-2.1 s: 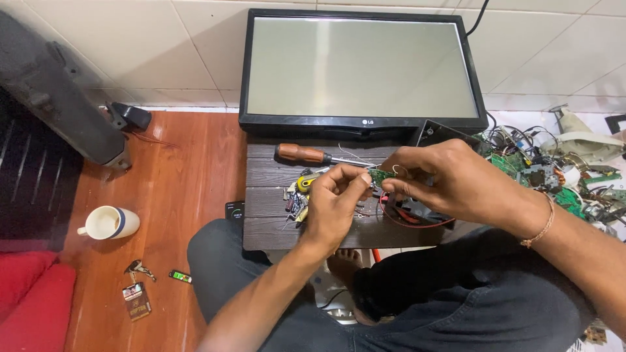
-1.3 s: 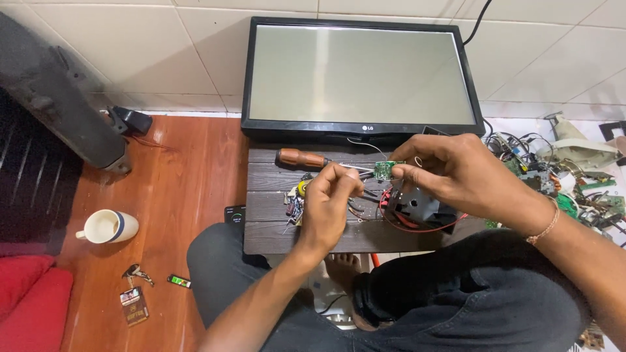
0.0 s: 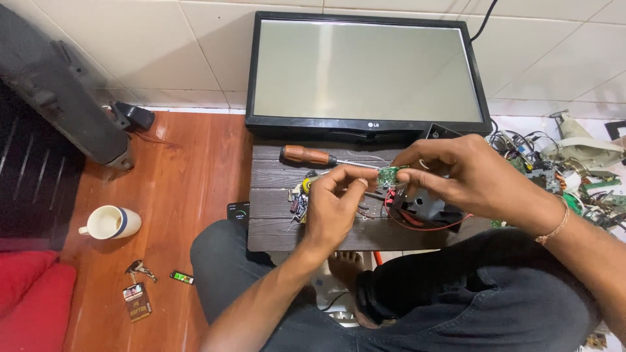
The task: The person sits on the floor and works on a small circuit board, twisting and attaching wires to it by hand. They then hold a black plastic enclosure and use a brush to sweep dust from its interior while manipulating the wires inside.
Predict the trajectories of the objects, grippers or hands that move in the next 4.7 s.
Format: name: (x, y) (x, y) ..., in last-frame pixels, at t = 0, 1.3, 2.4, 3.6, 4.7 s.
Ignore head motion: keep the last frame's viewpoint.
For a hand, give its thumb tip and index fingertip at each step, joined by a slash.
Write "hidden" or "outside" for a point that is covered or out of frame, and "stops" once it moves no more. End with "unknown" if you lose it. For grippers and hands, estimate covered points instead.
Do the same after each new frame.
left hand: (364, 185)/(374, 174) (374, 183)/(376, 178) stops

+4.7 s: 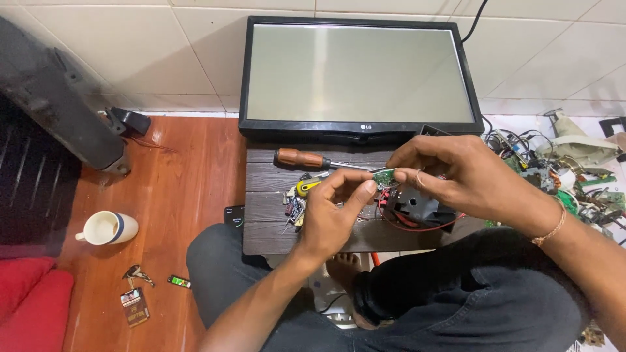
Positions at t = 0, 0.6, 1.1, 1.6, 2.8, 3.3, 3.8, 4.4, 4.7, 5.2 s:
left hand: (371, 189)/(375, 181) (367, 185)/(374, 180) (369, 187)/(376, 182) (369, 187)/(376, 181) (371, 190)/(376, 184) (370, 191)/(377, 184) (370, 188)/(378, 185) (369, 185)/(379, 185) (369, 186)/(377, 185) (363, 186)/(364, 198)
right hand: (399, 181)/(392, 169) (399, 179)/(393, 168) (400, 180)/(395, 166) (398, 179)/(392, 164) (399, 194)/(381, 167) (399, 195)/(380, 167) (398, 195)/(380, 166) (396, 205)/(379, 165) (396, 203)/(380, 169) (399, 199)/(383, 166)

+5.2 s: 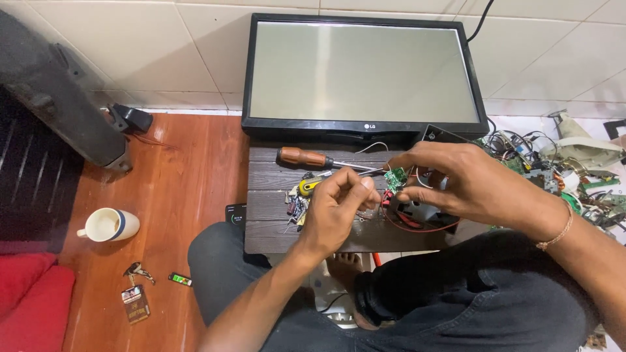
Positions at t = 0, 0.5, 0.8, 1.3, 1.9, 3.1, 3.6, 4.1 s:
left hand: (368, 186)/(368, 199) (365, 182)/(365, 195) (368, 186)/(376, 184) (362, 182)/(359, 202) (382, 191)/(383, 179) (380, 191)/(382, 181) (375, 190)/(379, 181) (372, 187)/(379, 183)

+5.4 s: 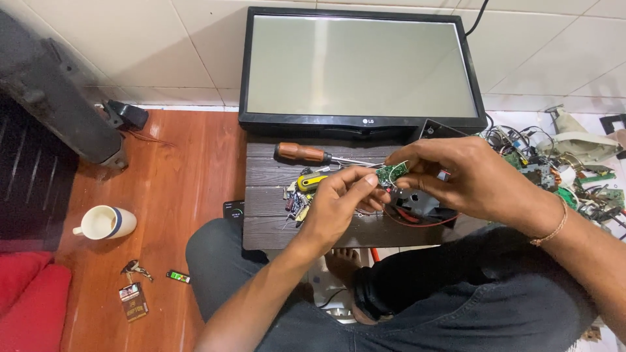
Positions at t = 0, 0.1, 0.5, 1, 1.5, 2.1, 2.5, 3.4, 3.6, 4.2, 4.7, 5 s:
left hand: (372, 182)/(384, 179) (373, 182)/(386, 183) (372, 182)/(382, 185) (369, 179)/(381, 185) (370, 179)/(380, 184) (368, 178)/(378, 181) (361, 177)/(371, 180) (367, 178)/(374, 177) (367, 180)/(374, 179) (353, 171)/(362, 180) (373, 182)/(377, 173) (373, 184)/(377, 176)

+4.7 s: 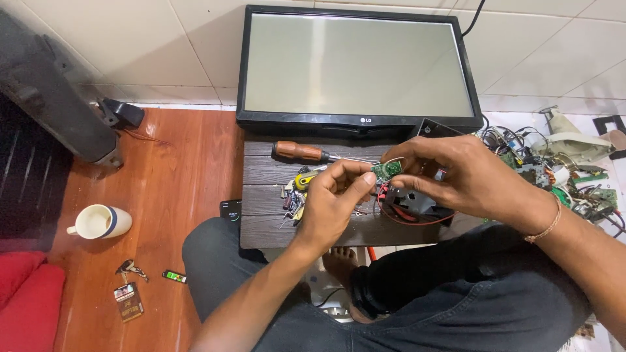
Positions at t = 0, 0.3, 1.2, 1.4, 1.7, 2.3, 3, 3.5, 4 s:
left hand: (370, 181)/(373, 172) (370, 184)/(374, 176) (368, 182)/(378, 180) (369, 181)/(379, 186) (370, 180)/(380, 190) (363, 178)/(375, 182) (368, 179)/(375, 169) (366, 178)/(374, 180) (371, 181)/(373, 183)

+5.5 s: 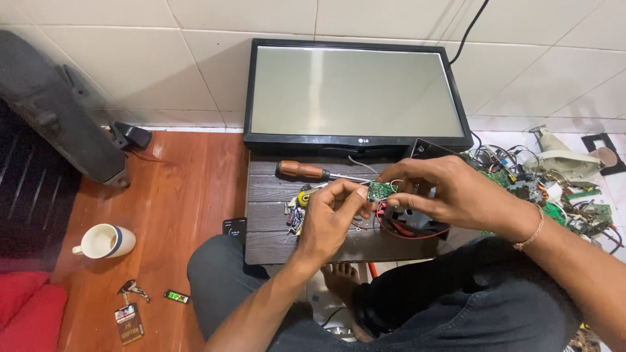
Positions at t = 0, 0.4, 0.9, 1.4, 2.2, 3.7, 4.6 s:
small green circuit board with white wires: (381, 192) (386, 189) (385, 188) (373, 181) (383, 191) (380, 189) (380, 184)
left hand: (363, 196)/(371, 195) (362, 189)/(364, 191) (372, 194)/(370, 185) (356, 188)/(360, 188) (365, 197)/(368, 196) (362, 194)/(364, 191) (362, 196)/(366, 181)
right hand: (394, 208)/(381, 182) (397, 198)/(386, 180) (398, 193)/(384, 179) (410, 181)/(401, 160) (389, 182)/(384, 174) (403, 192)/(403, 186) (413, 182)/(408, 175)

